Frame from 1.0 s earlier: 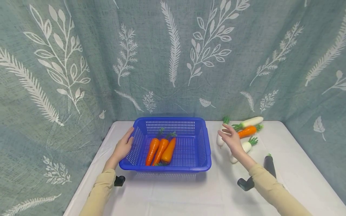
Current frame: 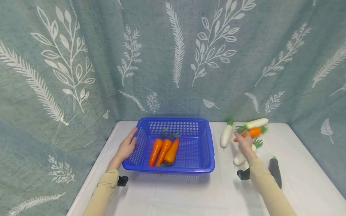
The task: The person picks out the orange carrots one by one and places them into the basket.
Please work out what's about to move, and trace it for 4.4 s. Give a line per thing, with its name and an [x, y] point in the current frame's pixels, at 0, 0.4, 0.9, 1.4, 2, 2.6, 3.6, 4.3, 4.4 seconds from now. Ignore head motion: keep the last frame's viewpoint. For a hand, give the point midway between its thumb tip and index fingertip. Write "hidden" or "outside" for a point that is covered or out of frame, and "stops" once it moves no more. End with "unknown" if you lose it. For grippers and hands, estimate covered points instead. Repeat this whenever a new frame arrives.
orange carrot with green top: [251, 134] [251, 134] [252, 137] [254, 139] [255, 140] [255, 140] [252, 139] [253, 136] [254, 136]
right hand: [232, 131] [232, 132] [231, 137] [234, 140] [240, 138] [243, 139] [241, 137] [242, 135] [243, 135]

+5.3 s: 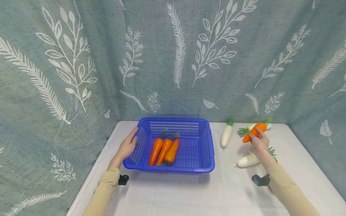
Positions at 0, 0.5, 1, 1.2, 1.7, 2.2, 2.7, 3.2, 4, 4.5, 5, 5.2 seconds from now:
orange carrot with green top: [255, 132] [251, 130] [246, 130] [244, 130] [234, 130] [228, 131] [221, 131] [214, 132] [203, 133] [197, 134] [193, 136] [192, 138]
right hand: [244, 130] [241, 128] [236, 128] [233, 128] [224, 128] [218, 129] [212, 129] [205, 130] [195, 131] [189, 132] [185, 134] [183, 136]

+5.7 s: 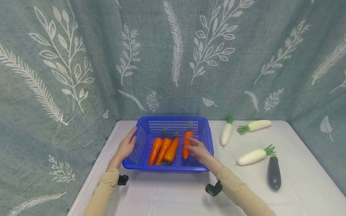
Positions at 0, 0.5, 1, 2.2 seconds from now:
orange carrot with green top: [188, 144] [183, 148] [182, 150] [179, 150]
right hand: [179, 141] [174, 145] [172, 147] [171, 150]

